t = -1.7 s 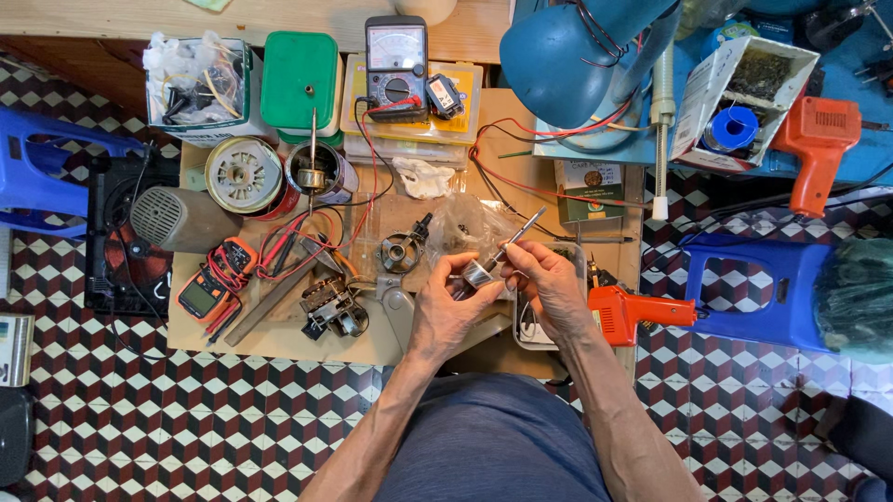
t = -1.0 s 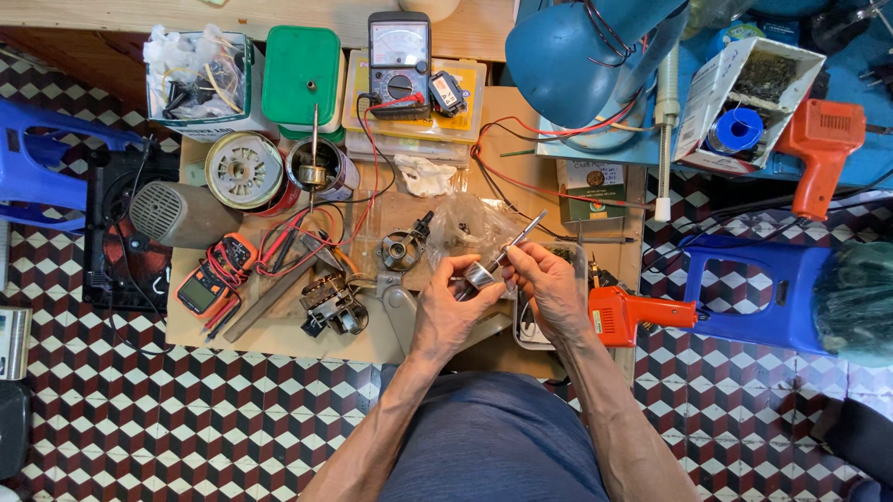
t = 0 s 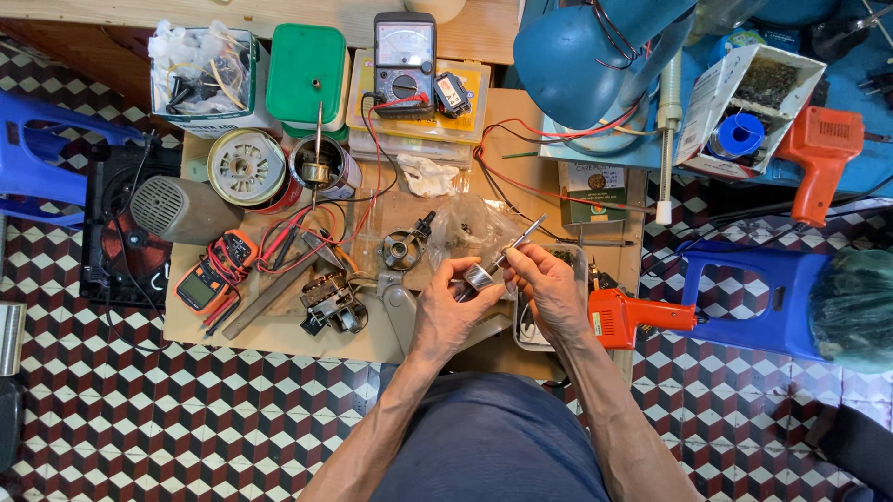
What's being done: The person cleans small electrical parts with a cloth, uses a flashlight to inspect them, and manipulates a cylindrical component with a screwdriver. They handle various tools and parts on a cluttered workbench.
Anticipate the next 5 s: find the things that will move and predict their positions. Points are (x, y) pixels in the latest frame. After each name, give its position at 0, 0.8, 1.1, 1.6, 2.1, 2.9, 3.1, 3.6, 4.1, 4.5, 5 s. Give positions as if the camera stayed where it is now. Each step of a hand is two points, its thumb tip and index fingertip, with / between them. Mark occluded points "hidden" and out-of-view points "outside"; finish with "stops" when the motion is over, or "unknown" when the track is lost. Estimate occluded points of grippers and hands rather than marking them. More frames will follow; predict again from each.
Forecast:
metal motor rotor with shaft: (477, 276) (472, 276) (440, 300) (364, 325) (346, 295) (371, 222) stops
clear plastic bag: (472, 229) (472, 229) (472, 229) (472, 229) (472, 229) (456, 235) (471, 238) (483, 238) (477, 220) (482, 208) (485, 220)
left hand: (500, 290)/(476, 264) (494, 291)/(472, 263) (459, 317)/(438, 285) (379, 325)/(366, 311) (349, 294)/(347, 286) (383, 229)/(372, 211) (382, 229)/(368, 208) (470, 224)/(469, 219) (431, 191)/(444, 204) (462, 204)/(471, 215) (450, 227)/(459, 190)
right hand: (515, 254)/(507, 255) (515, 250)/(507, 252) (551, 219)/(543, 220) (508, 263)/(510, 253) (438, 303)/(439, 292) (470, 244)/(502, 223) (508, 246)/(508, 241) (502, 259)/(506, 261) (516, 253)/(507, 250) (518, 244)/(513, 239) (510, 252)/(530, 250)

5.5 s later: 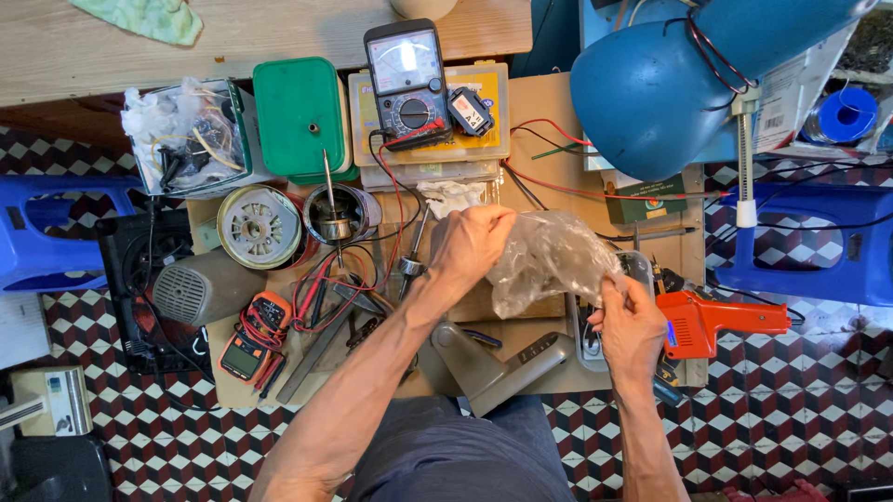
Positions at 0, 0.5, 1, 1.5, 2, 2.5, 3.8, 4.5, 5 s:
clear plastic bag: (550, 259) (550, 254) (555, 255) (564, 170) (562, 177) stops
round metal motor housing with gearbox and link arm: (437, 283) (437, 283) (437, 283) (437, 283) (437, 283) (449, 291) (484, 276) stops
left hand: (508, 221)/(505, 221) (537, 266)/(534, 265) (553, 287)/(554, 244) (583, 191)/(557, 156) (436, 331)/(435, 319) (453, 302)/(444, 282) (464, 272)/(492, 281) stops
right hand: (605, 288)/(601, 278) (544, 313)/(554, 278) (548, 279)/(554, 268) (568, 312)/(583, 282) (550, 334)/(560, 309) (537, 376)/(546, 353) (578, 301)/(564, 286) (567, 314)/(552, 303) (562, 318)/(546, 309)

